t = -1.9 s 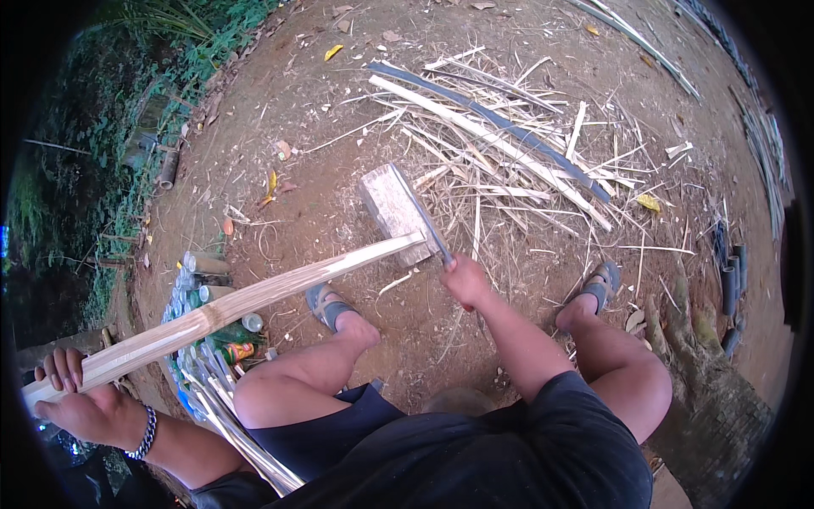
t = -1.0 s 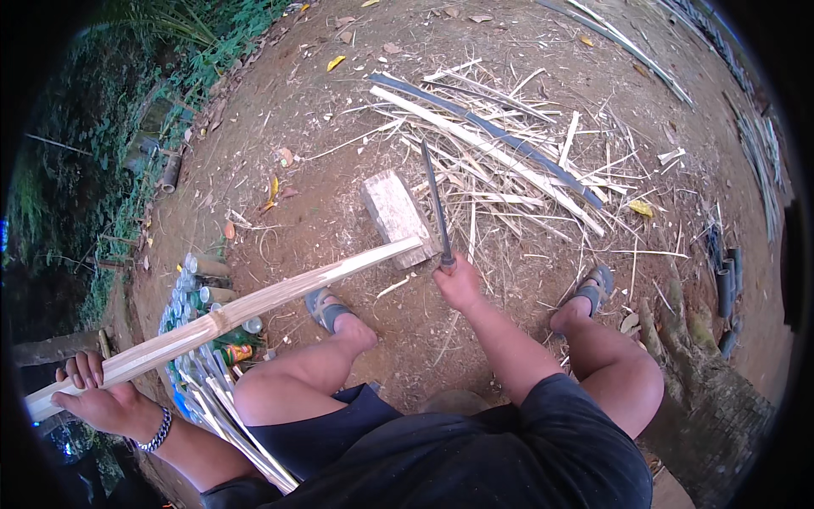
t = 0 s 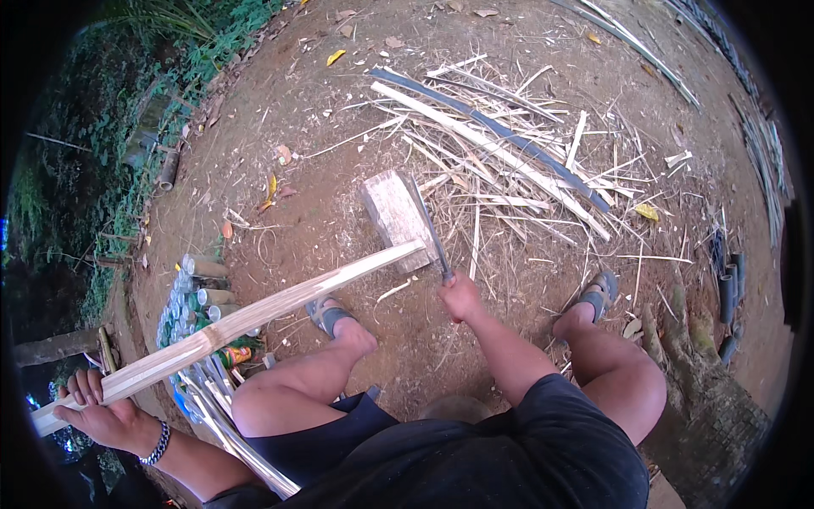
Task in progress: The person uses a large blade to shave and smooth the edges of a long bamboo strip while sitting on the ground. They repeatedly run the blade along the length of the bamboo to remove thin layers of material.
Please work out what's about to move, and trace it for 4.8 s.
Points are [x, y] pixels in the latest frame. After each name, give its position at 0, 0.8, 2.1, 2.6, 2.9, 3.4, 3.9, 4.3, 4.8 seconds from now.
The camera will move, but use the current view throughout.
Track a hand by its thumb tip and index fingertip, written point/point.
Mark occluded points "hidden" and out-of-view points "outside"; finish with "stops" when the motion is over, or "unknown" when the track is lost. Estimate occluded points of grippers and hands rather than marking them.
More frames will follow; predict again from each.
long bamboo strip: [212, 337] [217, 333] [238, 215] [234, 201] [240, 190] [249, 183] [249, 187] stops
machete with orange handle: [434, 237] [431, 253] [595, 209] [551, 207] [556, 212] [557, 226] [533, 236] [522, 247] [491, 332]
left hand: [59, 408]/[68, 391] [59, 405]/[68, 390] [256, 232]/[266, 172] [243, 198]/[249, 174] [244, 193]/[251, 161] [265, 179]/[253, 154] [266, 183]/[254, 157] [273, 184]/[257, 156] [274, 187]/[256, 159]
right hand: [441, 287]/[445, 282] [439, 293]/[442, 291] [559, 285]/[563, 288] [534, 277]/[544, 273] [541, 281]/[549, 278] [549, 287]/[552, 286] [538, 298]/[546, 291] [536, 305]/[542, 293] [527, 353]/[525, 344]

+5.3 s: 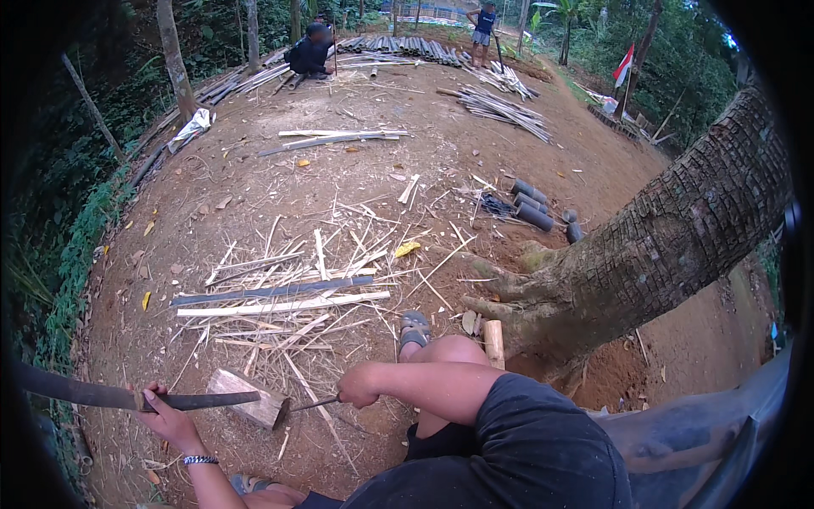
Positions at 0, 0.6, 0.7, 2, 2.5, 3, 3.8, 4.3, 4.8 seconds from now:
long bamboo strip: [139, 400] [138, 400] [138, 399] [137, 402] [137, 403] [134, 403] [252, 225] [298, 197] [301, 210]
machete with orange handle: [320, 403] [297, 372] [296, 367] [335, 416] [332, 413] [334, 413] [338, 422] [332, 414] [330, 417]
left hand: [146, 392]/[131, 383] [146, 393]/[133, 384] [147, 393]/[133, 384] [146, 393]/[130, 384] [145, 392]/[132, 385] [139, 396]/[132, 388] [255, 227]/[248, 212] [294, 197]/[294, 181] [280, 206]/[292, 198]
right hand: [358, 403]/[358, 399] [324, 387]/[331, 376] [322, 385]/[329, 373] [366, 412]/[372, 408] [364, 408]/[368, 406] [364, 410]/[367, 406] [368, 417]/[369, 414] [362, 411]/[369, 408] [359, 413]/[366, 409]

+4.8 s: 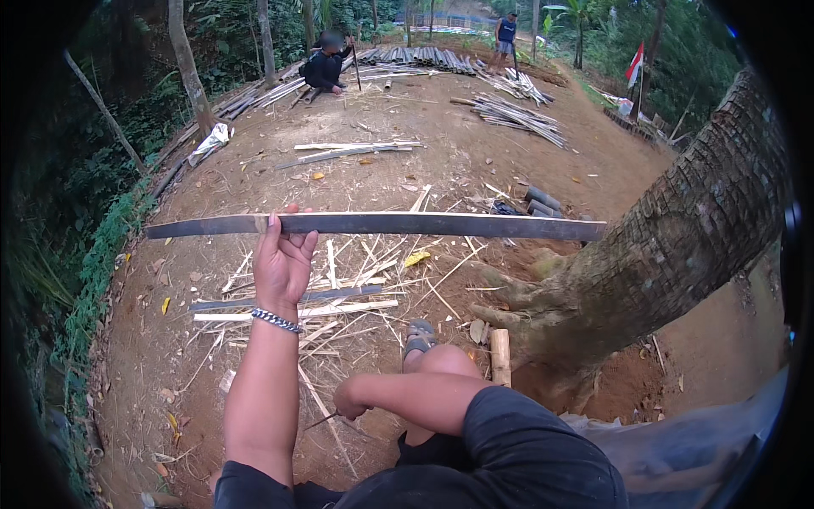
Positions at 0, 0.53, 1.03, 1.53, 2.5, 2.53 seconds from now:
long bamboo strip: [290, 223] [273, 221] [270, 221] [168, 312] hidden hidden
left hand: [271, 219]/[282, 212] [251, 219]/[263, 213] [245, 219]/[258, 211] [132, 319]/[139, 311] unknown
right hand: [354, 415]/[362, 412] [355, 417]/[364, 411] [355, 416]/[363, 412] [359, 415]/[367, 411] [352, 409]/[360, 394] [352, 408]/[360, 393]

